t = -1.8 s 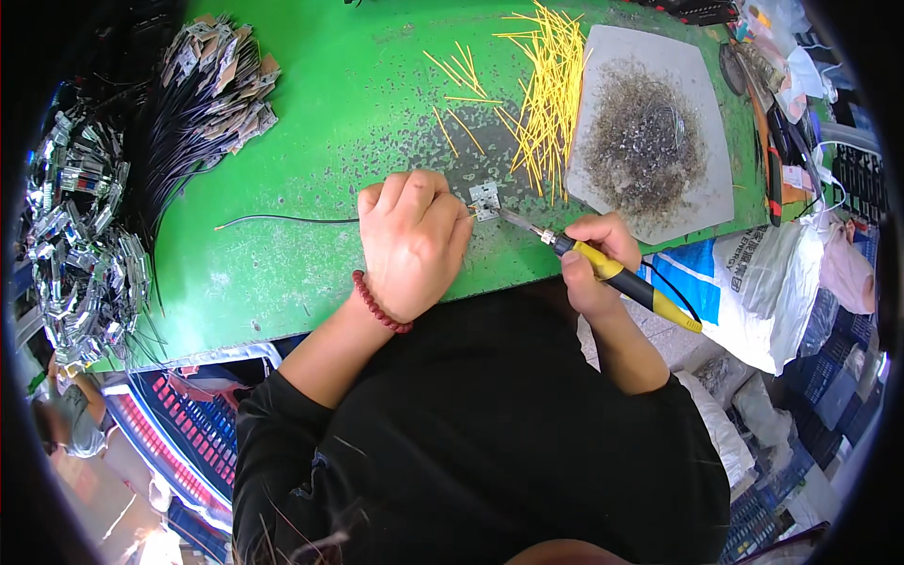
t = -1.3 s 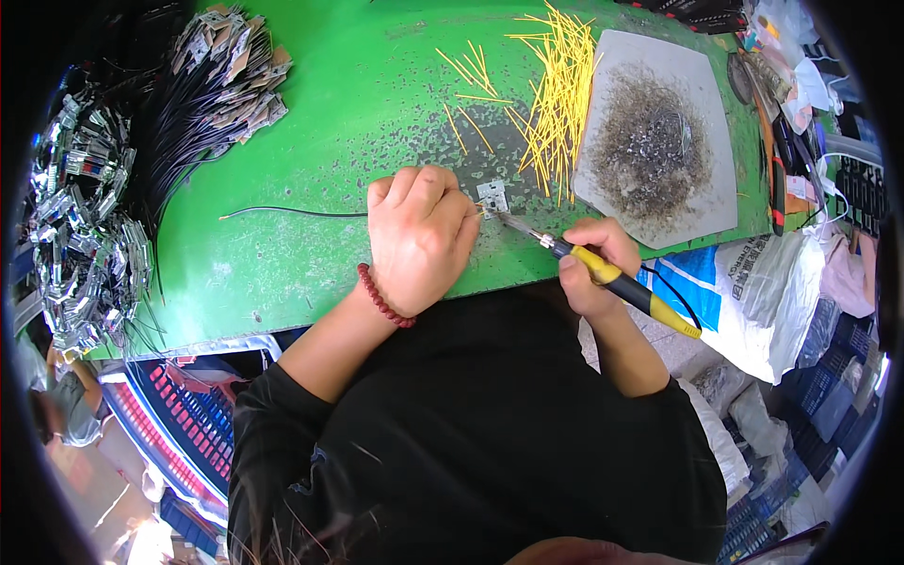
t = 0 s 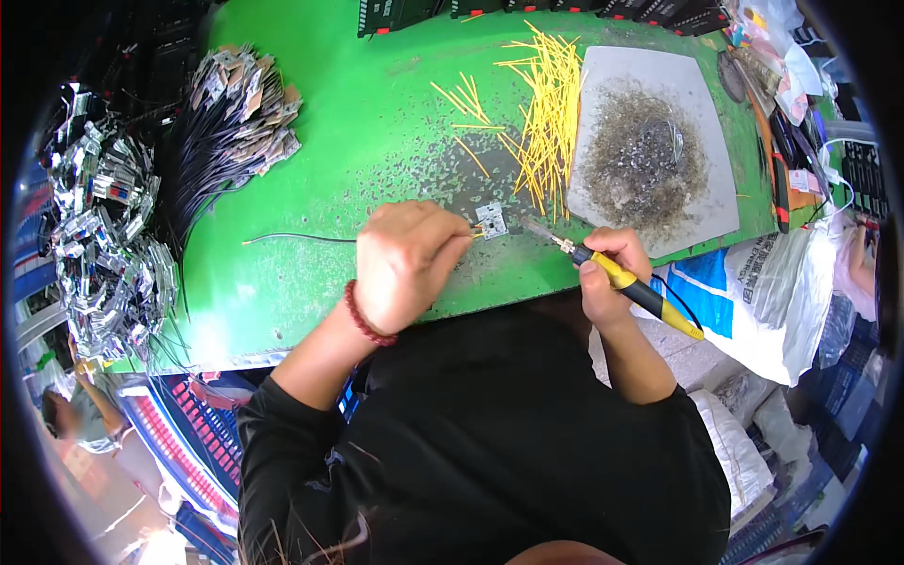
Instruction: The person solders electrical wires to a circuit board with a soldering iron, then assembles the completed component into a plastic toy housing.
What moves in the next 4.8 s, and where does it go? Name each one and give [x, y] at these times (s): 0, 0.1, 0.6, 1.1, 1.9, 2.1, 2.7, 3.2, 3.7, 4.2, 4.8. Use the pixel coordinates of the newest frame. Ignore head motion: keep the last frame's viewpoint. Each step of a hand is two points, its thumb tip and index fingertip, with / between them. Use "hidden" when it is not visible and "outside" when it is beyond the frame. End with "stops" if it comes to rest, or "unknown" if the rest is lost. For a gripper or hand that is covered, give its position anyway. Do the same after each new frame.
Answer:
yellow and black soldering iron: [624, 281] [625, 281] [618, 288] [618, 276] [590, 241] [597, 242] [679, 312] [757, 241] [615, 304] [571, 228] [537, 243]
chrome toy light bar with black wires: hidden hidden hidden hidden hidden hidden [92, 292] [721, 134] [571, 130] [214, 58] [290, 193]
left hand: [462, 236]/[459, 232] [466, 238]/[463, 239] [471, 236]/[466, 241] [473, 232]/[468, 236] [197, 253]/[190, 251] [103, 268]/[96, 260] [99, 280]/[72, 277] [660, 104]/[721, 77] [554, 80]/[565, 56] [221, 58]/[231, 31] [376, 188]/[375, 153]
right hand: [579, 263]/[589, 245] [577, 261]/[586, 244] [566, 267]/[574, 251] [571, 255]/[579, 230] [550, 200]/[547, 177] [560, 201]/[559, 177] [652, 248]/[667, 217] [687, 198]/[758, 141] [566, 242]/[620, 216] [558, 190]/[549, 170] [505, 224]/[500, 203]

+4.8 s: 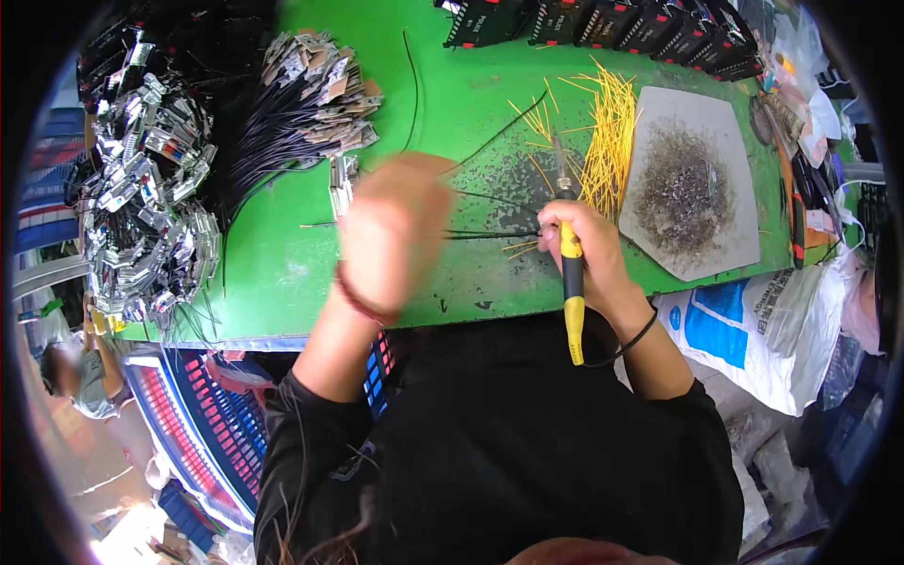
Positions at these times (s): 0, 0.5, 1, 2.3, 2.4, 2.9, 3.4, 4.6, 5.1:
yellow and black soldering iron: [571, 257] [616, 259] [631, 274] [627, 271] [642, 272] [751, 258] [751, 253] [661, 289] [656, 290]
left hand: [430, 192]/[434, 159] [528, 237]/[535, 224] [523, 247]/[523, 239] [551, 248]/[551, 244] [551, 245]/[551, 241] [533, 242]/[539, 237] [532, 241]/[533, 237] [539, 227]/[534, 229] [538, 228]/[534, 229]
right hand: [543, 238]/[541, 218] [579, 232]/[586, 210] [584, 244]/[607, 214] [589, 235]/[605, 210] [611, 238]/[618, 212] [734, 225]/[736, 216] [730, 218]/[731, 213] [627, 270]/[632, 256] [614, 271]/[625, 257]

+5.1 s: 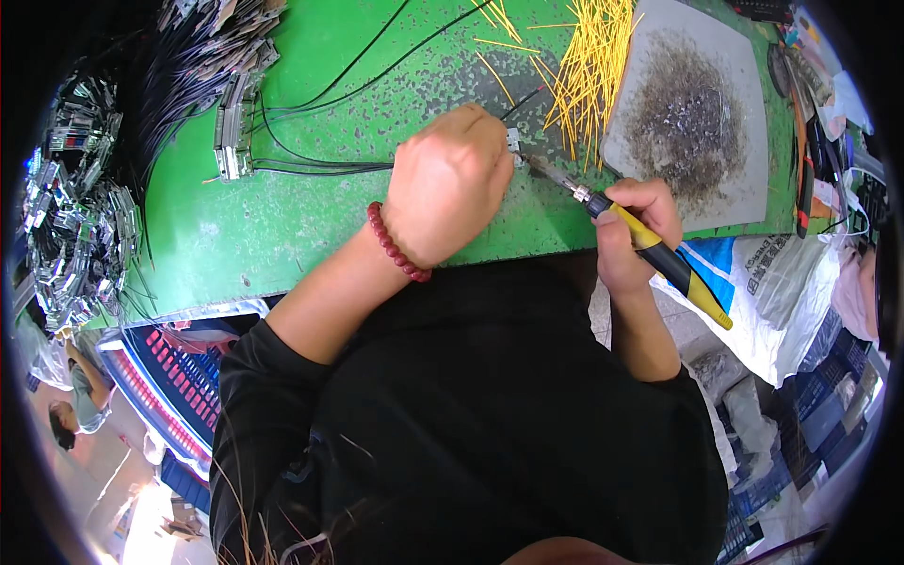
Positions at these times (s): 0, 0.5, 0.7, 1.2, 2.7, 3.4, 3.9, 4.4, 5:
yellow and black soldering iron: [650, 244] [653, 244] [652, 244] [657, 249] [639, 238] [650, 211] [664, 237] stops
right hand: [596, 213]/[611, 196] [609, 211]/[618, 198] [604, 210]/[614, 196] [616, 215]/[626, 198] [577, 168]/[624, 137] [607, 152]/[615, 109] [620, 202]/[625, 180] [603, 201]/[617, 188] [602, 200]/[620, 187]

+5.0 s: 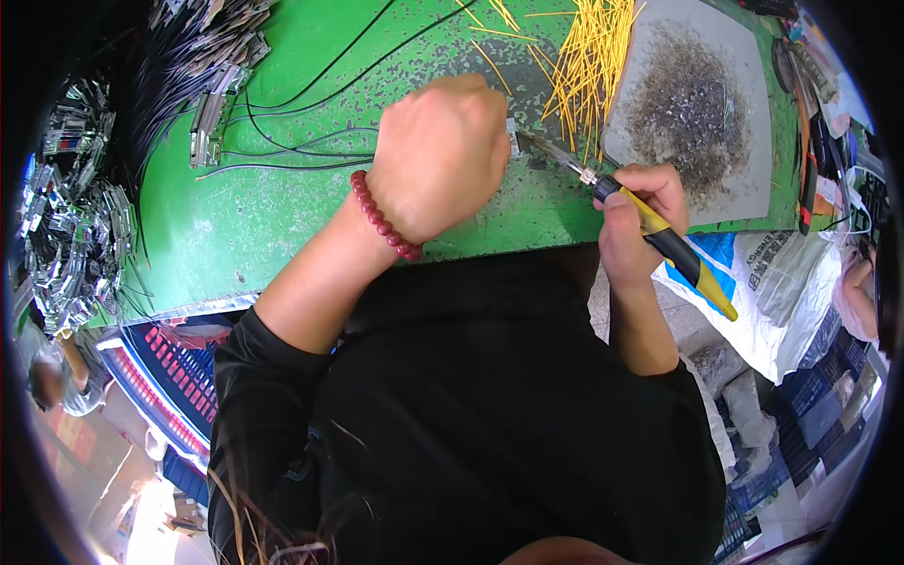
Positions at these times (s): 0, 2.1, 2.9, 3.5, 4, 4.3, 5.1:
yellow and black soldering iron: [658, 232] [637, 208] [625, 162] [624, 196] [625, 214] [608, 203] [548, 178]
left hand: [492, 129]/[478, 133] [416, 48]/[397, 48] [498, 117]/[494, 106] [499, 138]/[491, 130] [487, 148]/[481, 155] [490, 161]/[477, 164] [478, 188]/[472, 186]
right hand: [602, 193]/[620, 180] [609, 172]/[616, 135] [553, 98]/[593, 58] [560, 126]/[596, 90] [554, 151]/[578, 111] [531, 140]/[563, 91] [527, 160]/[493, 143]

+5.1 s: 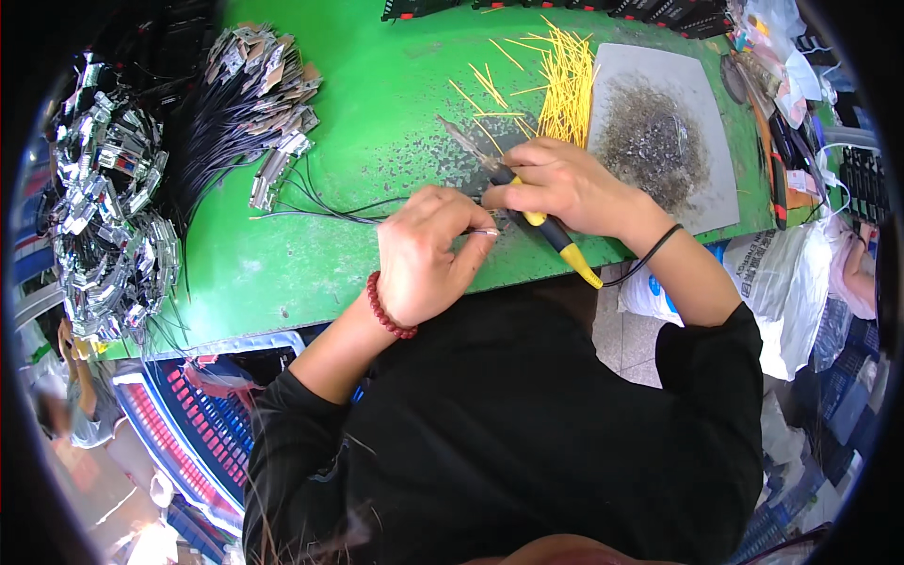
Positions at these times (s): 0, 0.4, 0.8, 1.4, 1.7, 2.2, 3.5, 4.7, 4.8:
yellow and black soldering iron: [540, 220] [531, 234] [667, 272] [734, 247] [728, 242] [718, 259] [619, 277] [622, 269] [620, 268]
left hand: [486, 231]/[482, 227] [492, 211]/[491, 207] [486, 216]/[488, 214] stops
right hand: [522, 208]/[495, 198] [509, 213]/[502, 178] [649, 253]/[645, 201] [714, 208]/[717, 203] [706, 202]/[711, 198] [697, 229]/[700, 221] [572, 264]/[582, 248] [580, 251]/[586, 238] [578, 249]/[584, 237]

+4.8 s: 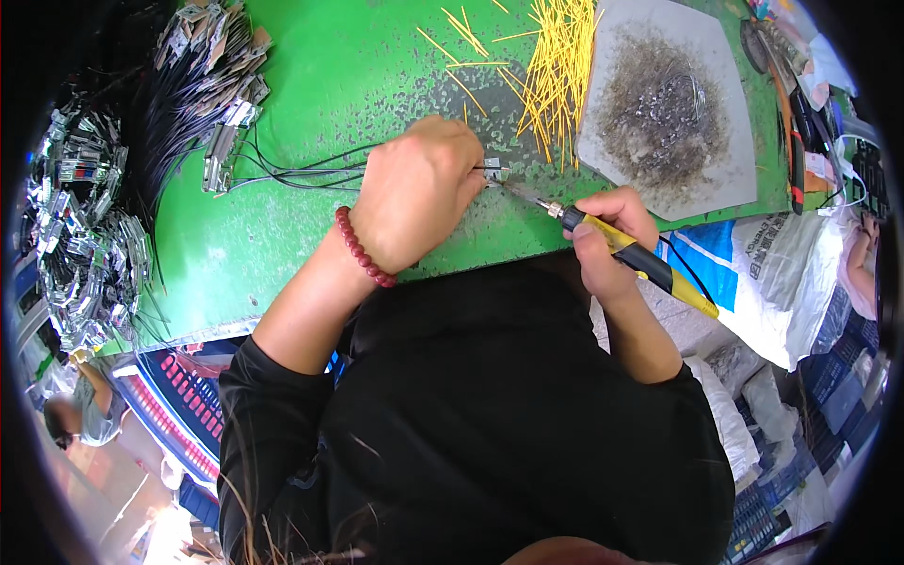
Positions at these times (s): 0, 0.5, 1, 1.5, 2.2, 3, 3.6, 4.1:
yellow and black soldering iron: [624, 249] [627, 252] [591, 211] [555, 206] [563, 200] [563, 214] [749, 225] [750, 232]
right hand: [576, 223]/[583, 209] [576, 226]/[586, 211] [528, 177]/[534, 140] [508, 170]/[509, 135] [518, 159]/[522, 124] [529, 176]/[536, 138] [725, 174]/[730, 175] [734, 185]/[735, 186]

